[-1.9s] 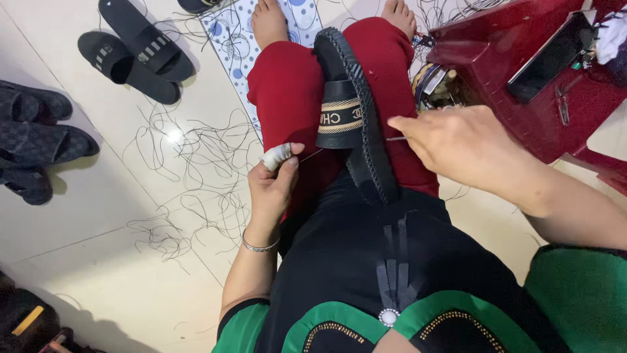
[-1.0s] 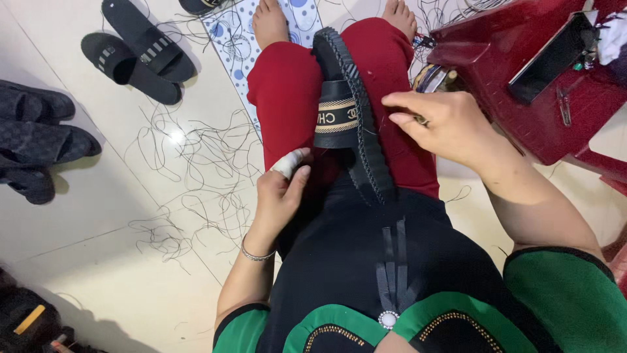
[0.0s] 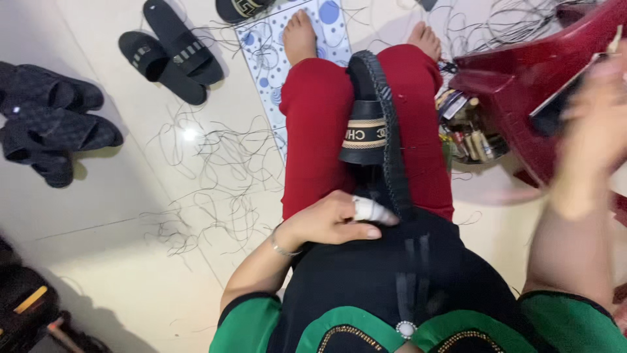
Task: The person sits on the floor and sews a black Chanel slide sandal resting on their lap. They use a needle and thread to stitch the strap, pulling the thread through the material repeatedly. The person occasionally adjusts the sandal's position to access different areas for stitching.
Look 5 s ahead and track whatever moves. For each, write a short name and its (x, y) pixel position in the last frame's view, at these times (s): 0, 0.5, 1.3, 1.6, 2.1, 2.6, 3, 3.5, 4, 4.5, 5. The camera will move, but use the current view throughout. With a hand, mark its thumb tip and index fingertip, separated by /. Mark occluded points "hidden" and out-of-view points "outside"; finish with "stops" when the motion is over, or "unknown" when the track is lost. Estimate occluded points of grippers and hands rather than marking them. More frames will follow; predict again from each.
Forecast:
black Chanel slide sandal: (377, 135) (377, 135) (379, 126) (381, 122) (379, 130) (383, 134) (382, 128) (382, 128) (382, 128) (382, 128) (398, 131)
sewing awl: (605, 54) (431, 140) (426, 138) (409, 135) (403, 125) (443, 137) (464, 129) (446, 135) (445, 141) outside (522, 121)
black sewing thread: (431, 143) (310, 164) hidden hidden hidden (404, 142) (411, 145) (314, 157) (313, 156) hidden hidden
left hand: (381, 234)/(395, 223) (278, 174)/(260, 184) (378, 175)/(355, 107) (397, 157)/(381, 100) (343, 205)/(352, 202) (375, 157)/(370, 153) (340, 168)/(341, 164) (284, 161)/(285, 164) (264, 160)/(267, 162) (298, 139)/(283, 124) (399, 133)/(389, 131)
right hand: (496, 133)/(499, 114) (399, 137)/(392, 162) (420, 149)/(397, 136) (385, 161)/(400, 134) (392, 143)/(401, 131) (473, 149)/(450, 144) (448, 137)/(436, 130) (407, 135)/(414, 139) (414, 135)/(417, 137) outside (510, 107)/(510, 106)

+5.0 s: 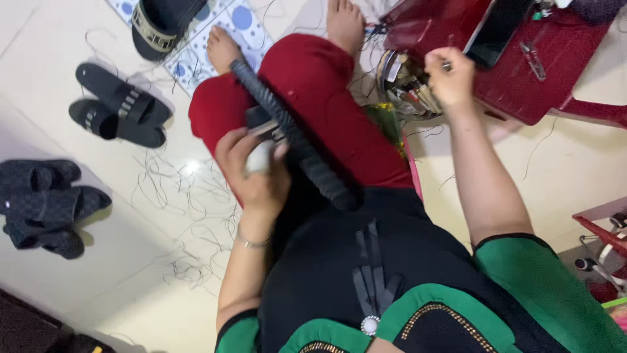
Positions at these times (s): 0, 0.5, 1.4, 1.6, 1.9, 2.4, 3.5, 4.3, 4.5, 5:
sewing awl: (446, 67) (450, 73) (459, 88) (386, 99) (355, 123) (345, 137) hidden (390, 103) (357, 131) (330, 142)
red-handled thread snips: (533, 62) (531, 51) (467, 51) (367, 93) (328, 125) (311, 143) hidden (352, 95) (317, 134) (295, 147)
left hand: (279, 141)/(265, 144) (216, 163)/(215, 154) (237, 161)/(238, 163) (289, 170)/(272, 149) (290, 140)/(278, 152) (272, 168)/(266, 149) (168, 169)/(178, 170) (286, 146)/(270, 147) (282, 142)/(266, 154) (292, 141)/(273, 156)
right hand: (429, 57)/(428, 56) (526, 58)/(529, 44) (458, 71)/(463, 32) (373, 111)/(350, 73) (337, 131)/(320, 112) (309, 150)/(308, 125) (402, 64)/(403, 61) (358, 97)/(359, 78) (317, 136)/(316, 113) (295, 142)/(298, 129)

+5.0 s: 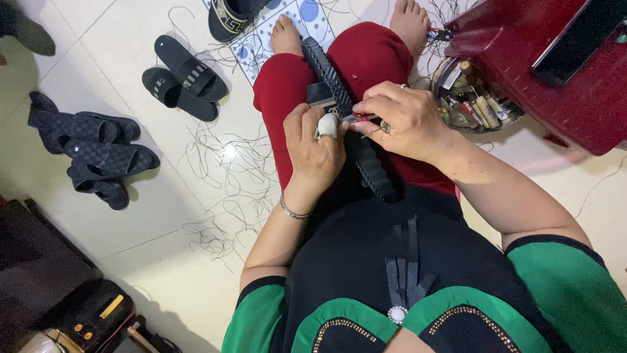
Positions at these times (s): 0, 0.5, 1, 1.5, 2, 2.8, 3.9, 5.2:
black Chanel slide sandal: (346, 116) (344, 117) (344, 117) (342, 115) (339, 113) (329, 122) (339, 116) (316, 113)
sewing awl: (386, 126) (542, 84) (581, 72) (387, 111) (378, 102) hidden (443, 107) (390, 119)
red-handled thread snips: (357, 119) (547, 33) (550, 64) (552, 90) stops
black sewing thread: (339, 118) hidden hidden hidden hidden hidden (379, 120) (351, 119)
left hand: (349, 119)/(329, 130) (186, 145)/(200, 146) (326, 155)/(289, 120) (360, 151)/(311, 107) (359, 151)/(314, 105) (342, 178)/(347, 177) (331, 158)/(332, 150) (324, 209)/(328, 167)
right hand: (351, 121)/(357, 109) (550, 33)/(541, 35) (570, 54)/(589, 36) (384, 126)/(355, 114) (386, 113)/(351, 111) (347, 128)/(348, 121) (420, 127)/(409, 91) (366, 124)/(370, 126)

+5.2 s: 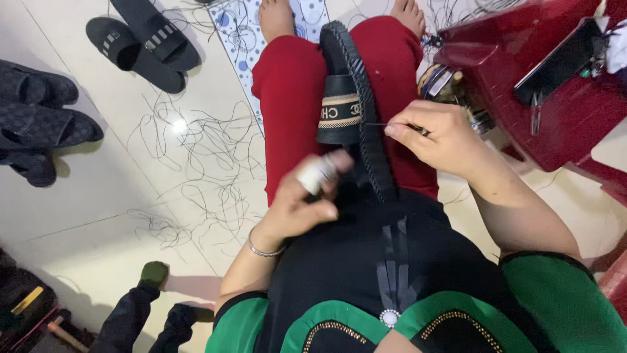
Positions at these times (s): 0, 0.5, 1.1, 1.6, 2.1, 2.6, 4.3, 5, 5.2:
black Chanel slide sandal: (355, 114) (355, 114) (352, 109) (345, 93) (342, 112) (355, 118) (349, 111) stops
sewing awl: (409, 127) (410, 111) (408, 117) (389, 116) (370, 116) (401, 118) hidden (405, 125) (401, 90)
black sewing thread: (372, 124) (334, 175) hidden hidden hidden hidden hidden (366, 125) (327, 160)
left hand: (341, 217)/(344, 172) (333, 196)/(314, 215) (362, 156)/(334, 95) (367, 148)/(345, 87) (319, 191)/(327, 188) (353, 147)/(348, 151) (207, 160)/(207, 150) (322, 156)/(303, 133) (331, 183)/(304, 195)
right hand: (384, 129)/(387, 131) (388, 98)/(386, 130) (395, 132)/(372, 116) (365, 119)/(372, 113) (364, 119)/(375, 114) (428, 131)/(388, 124) (625, 15)/(611, 22) (368, 121)/(366, 122) (371, 91)/(366, 109)

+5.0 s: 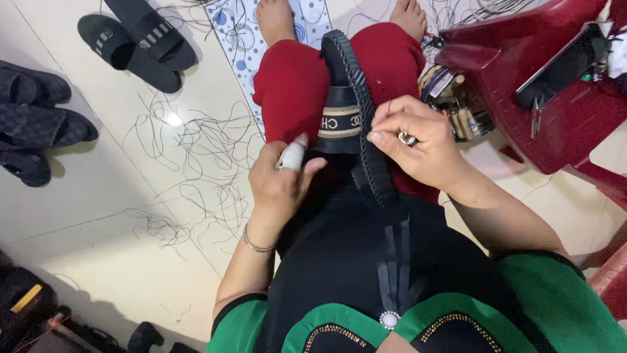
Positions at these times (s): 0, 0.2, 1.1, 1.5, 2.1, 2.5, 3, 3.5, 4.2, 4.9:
sewing awl: (407, 138) (403, 103) (401, 124) (398, 125) (395, 127) (393, 128) (391, 126) (428, 120) (480, 111) (401, 143)
black sewing thread: (366, 135) (327, 170) hidden hidden hidden hidden hidden hidden (389, 122) (324, 164)
left hand: (322, 164)/(302, 140) (330, 191)/(303, 202) (363, 165)/(335, 101) (379, 152)/(350, 92) (357, 178)/(359, 177) (355, 153)/(349, 150) (355, 151)/(348, 145) (354, 145)/(345, 142) (350, 148)/(344, 156) (310, 172)/(312, 161)
right hand: (370, 133)/(367, 134) (373, 104)/(367, 121) (394, 135)/(369, 123) (372, 135)/(371, 127) (369, 129)/(374, 120) (414, 136)/(412, 135) (418, 130)/(410, 142) (372, 135)/(367, 130) (474, 151)/(448, 112) (405, 143)/(406, 143)

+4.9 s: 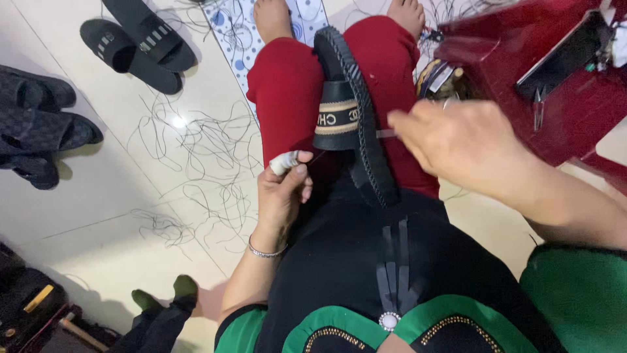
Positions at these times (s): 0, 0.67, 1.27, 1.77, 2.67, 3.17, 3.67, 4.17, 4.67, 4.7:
black Chanel slide sandal: (354, 118) (354, 118) (354, 118) (354, 118) (348, 103) (353, 111) (351, 117) (360, 112) (348, 111) (349, 110)
sewing awl: (394, 132) (436, 99) (392, 87) (392, 95) (392, 108) (378, 105) (387, 106) (396, 106) hidden hidden
black sewing thread: (317, 156) (324, 164) (329, 171) hidden hidden hidden hidden hidden hidden hidden
left hand: (305, 165)/(307, 154) (334, 183)/(333, 169) (332, 186)/(309, 204) (249, 141)/(203, 108) (367, 145)/(342, 81) (348, 145)/(326, 110) (359, 163)/(360, 159) (360, 140)/(355, 124) (353, 132)/(343, 129) (352, 131)/(343, 130)
right hand: (398, 132)/(399, 132) (415, 94)/(421, 64) (370, 84)/(373, 115) (432, 97)/(413, 67) (405, 124)/(370, 103) (369, 116)/(372, 99) (367, 113)/(382, 112) (402, 113)/(385, 108) (377, 105)/(368, 102) (374, 102)/(366, 99)

